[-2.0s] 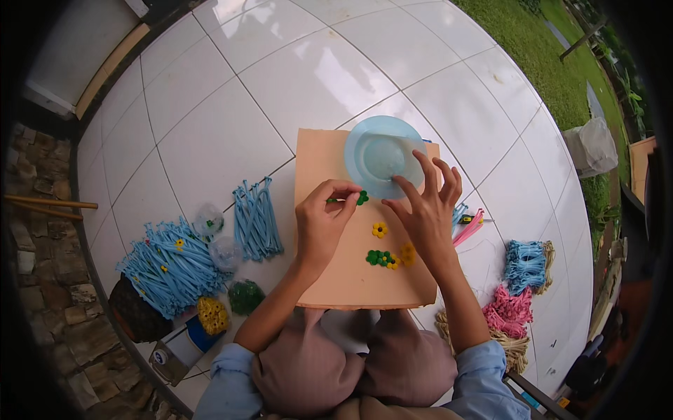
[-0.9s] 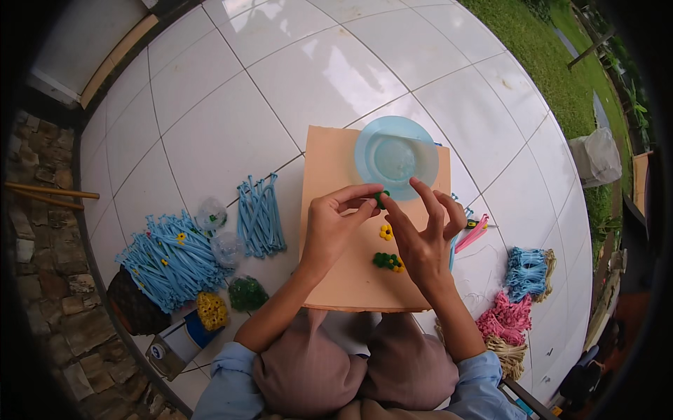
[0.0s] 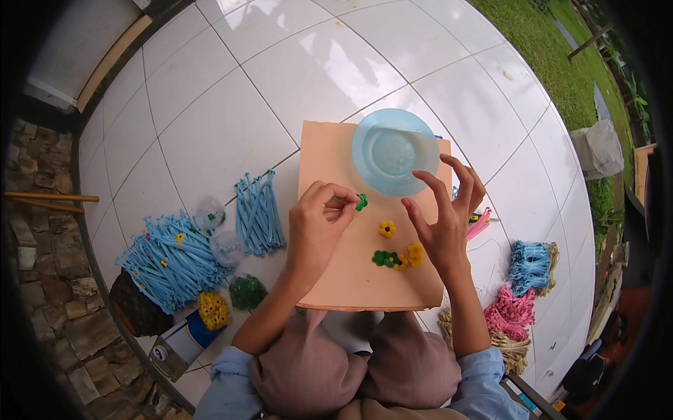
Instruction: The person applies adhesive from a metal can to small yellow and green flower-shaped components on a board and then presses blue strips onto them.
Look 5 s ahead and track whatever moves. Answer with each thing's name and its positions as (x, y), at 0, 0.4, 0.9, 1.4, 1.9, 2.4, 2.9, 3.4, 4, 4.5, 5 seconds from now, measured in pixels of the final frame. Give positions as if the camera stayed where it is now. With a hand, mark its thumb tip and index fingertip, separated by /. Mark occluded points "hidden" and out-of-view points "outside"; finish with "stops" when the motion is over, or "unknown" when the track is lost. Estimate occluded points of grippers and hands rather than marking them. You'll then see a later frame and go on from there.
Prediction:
blue and white metal adhesive can: (182, 344) (182, 344) (182, 344) (182, 344) (182, 344) (182, 344) (183, 344) (190, 338) (130, 373) outside (306, 283)
round can cap with blue logo: (159, 353) (159, 353) (159, 353) (159, 353) (159, 353) (159, 353) (169, 344) (173, 334) (108, 396) hidden (463, 325)
small green flower piece: (361, 202) (348, 198) (347, 199) (346, 201) (346, 201) (346, 201) (346, 201) (346, 201) (346, 201) hidden hidden
left hand: (355, 204)/(355, 194) (345, 195)/(345, 187) (370, 195)/(370, 185) (363, 195)/(358, 191) (236, 299)/(232, 298) (172, 396)/(172, 394) (180, 360)/(164, 362) (173, 349)/(169, 357) (100, 391)/(98, 396) unknown
right hand: (400, 207)/(416, 184) (397, 201)/(415, 180) (400, 202)/(410, 188) (406, 200)/(416, 190) (398, 252)/(413, 257) (162, 363)/(166, 348) (187, 359)/(151, 338) (208, 353)/(169, 345) (166, 409)/(116, 395) unknown

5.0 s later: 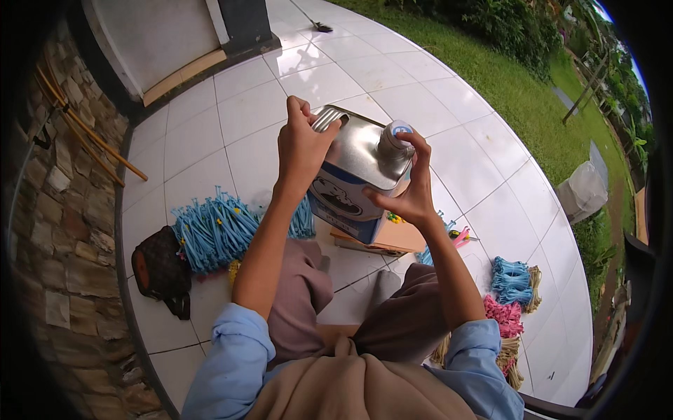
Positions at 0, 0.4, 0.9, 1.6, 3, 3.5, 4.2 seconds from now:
blue and white metal adhesive can: (354, 173) (350, 174) (351, 175) (355, 177) (342, 171) (348, 122) (318, 136)
round can cap with blue logo: (400, 132) (393, 140) (388, 144) (443, 142) (405, 201) stops
left hand: (337, 121)/(309, 114) (334, 128)/(308, 122) (333, 134)/(320, 130) (331, 134)/(320, 133) (306, 118)/(298, 115) (257, 150)/(300, 141) (249, 128)/(267, 125)
right hand: (370, 191)/(402, 132) (363, 196)/(394, 135) (375, 158)/(385, 129) (432, 139)/(435, 136) (338, 190)/(392, 140) (368, 126)/(429, 105) (354, 162)/(386, 156)

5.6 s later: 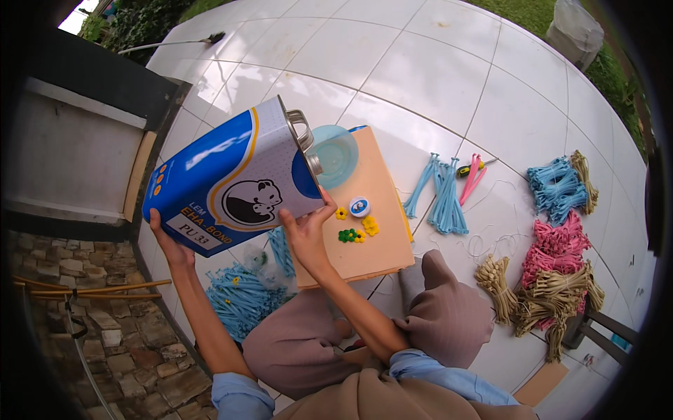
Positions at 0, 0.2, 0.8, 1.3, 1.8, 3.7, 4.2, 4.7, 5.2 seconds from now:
blue and white metal adhesive can: (233, 181) (236, 175) (221, 195) (228, 170) (230, 185) (228, 173) (231, 173) (231, 177) (238, 191)
left hand: (150, 210)/(166, 194) (153, 200)/(168, 186) (142, 223)/(160, 207) (145, 191)/(170, 171) (155, 201)/(178, 185) (146, 181)/(167, 165) (150, 180)/(171, 164) (155, 189)/(177, 174) (183, 228)/(202, 205)
right hand: (281, 209)/(319, 185) (286, 206)/(323, 184) (273, 219)/(308, 192) (286, 190)/(327, 166) (284, 201)/(322, 177) (271, 197)/(309, 179) (273, 195)/(310, 178) (273, 197)/(309, 178) (264, 210)/(298, 176)

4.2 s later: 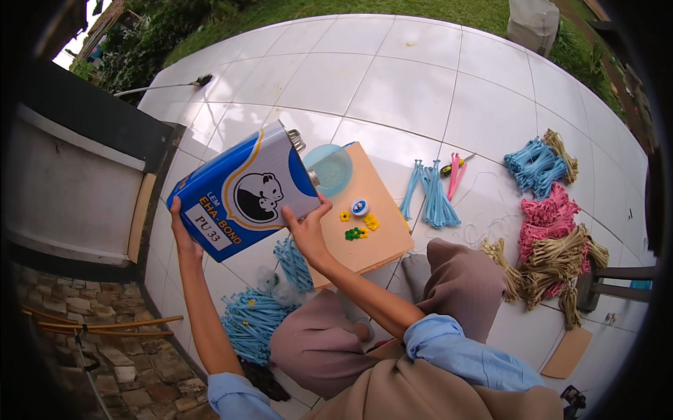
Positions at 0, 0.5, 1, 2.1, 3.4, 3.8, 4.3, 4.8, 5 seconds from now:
blue and white metal adhesive can: (246, 191) (246, 195) (251, 208) (236, 270) (272, 258) (275, 256) (279, 255) (277, 252) (272, 260)
round can cap with blue logo: (360, 208) (360, 208) (360, 208) hidden (266, 187) (261, 211) (261, 203) (268, 189) (261, 196)
left hand: (175, 197)/(189, 189) (178, 207)/(194, 198) (201, 248)/(217, 228) (202, 272)/(211, 240) (257, 275)/(216, 232) (265, 271)/(219, 227) (260, 267)/(218, 222) (255, 261)/(218, 223) (252, 269)/(213, 233)
right hand: (285, 207)/(314, 191) (285, 208)/(313, 190) (279, 219)/(305, 187) (246, 289)/(249, 206) (298, 173)/(276, 143) (294, 195)/(266, 184) (286, 188)/(264, 179) (334, 249)/(307, 150) (312, 256)/(291, 156)

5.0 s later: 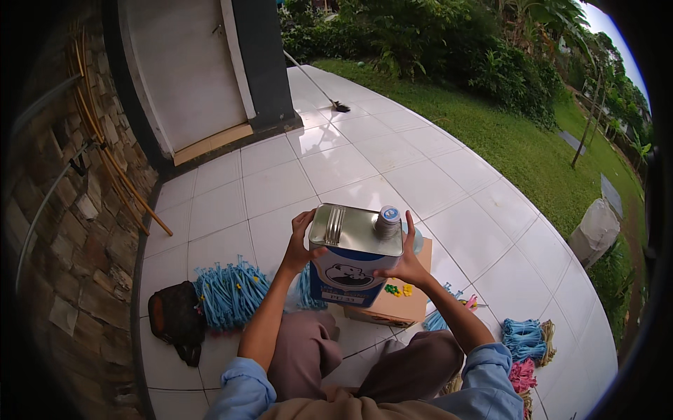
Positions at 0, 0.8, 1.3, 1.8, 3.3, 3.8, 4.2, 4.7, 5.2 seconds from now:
blue and white metal adhesive can: (352, 255) (177, 323) (204, 371) (208, 360) (202, 358) stops
round can cap with blue logo: (390, 215) (156, 290) (193, 352) (198, 342) (190, 341) stops
left hand: (330, 251)/(314, 209) (168, 354)/(131, 315) (209, 395)/(178, 377) (212, 385)/(181, 365) (208, 274)/(205, 272) (396, 295)/(390, 290) (374, 267)/(375, 264) (374, 262)/(376, 256) (373, 263)/(373, 258)
right hand: (373, 274)/(408, 212) (209, 338)/(181, 255) (231, 372)/(196, 333) (233, 363)/(204, 323) (221, 287)/(221, 282) (412, 305)/(417, 305) (403, 280)/(401, 279) (383, 267)/(383, 258) (409, 257)/(406, 250)

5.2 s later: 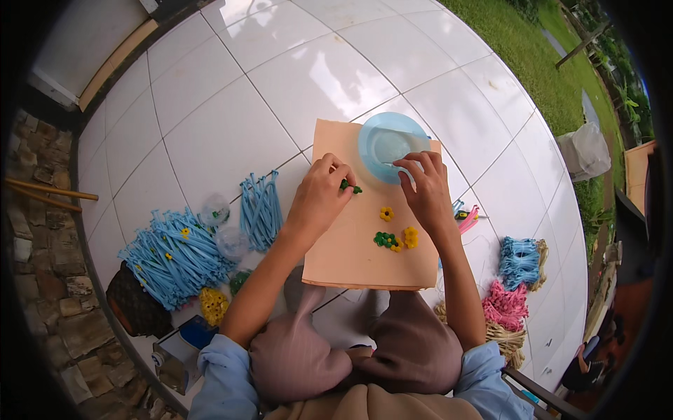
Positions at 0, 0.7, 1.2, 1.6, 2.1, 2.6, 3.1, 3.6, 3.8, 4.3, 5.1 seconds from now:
small green flower piece: (355, 189) (363, 184) (377, 176) (379, 172) (381, 173) (334, 173) stops
small yellow flower piece: (387, 213) (387, 213) (387, 213) (387, 213) (387, 213) (386, 213) (386, 202) (369, 188) (367, 186) (375, 181) (362, 208)
left hand: (347, 188)/(346, 182) (354, 187)/(351, 181) (367, 177)/(364, 172) (371, 175)/(366, 172) (373, 176)/(368, 174) (325, 172)/(321, 167) (382, 199)/(382, 204) (363, 187)/(360, 183) (362, 185)/(360, 179) (366, 179)/(368, 172) (371, 207)/(368, 203)
right hand: (406, 174)/(401, 164) (407, 177)/(399, 165) (417, 179)/(413, 159) (414, 194)/(402, 172) (414, 195)/(400, 176) (396, 215)/(397, 203) (396, 212)/(403, 206) (389, 187)/(401, 168) (394, 185)/(403, 166) (382, 209)/(383, 187) (391, 242)/(396, 224)

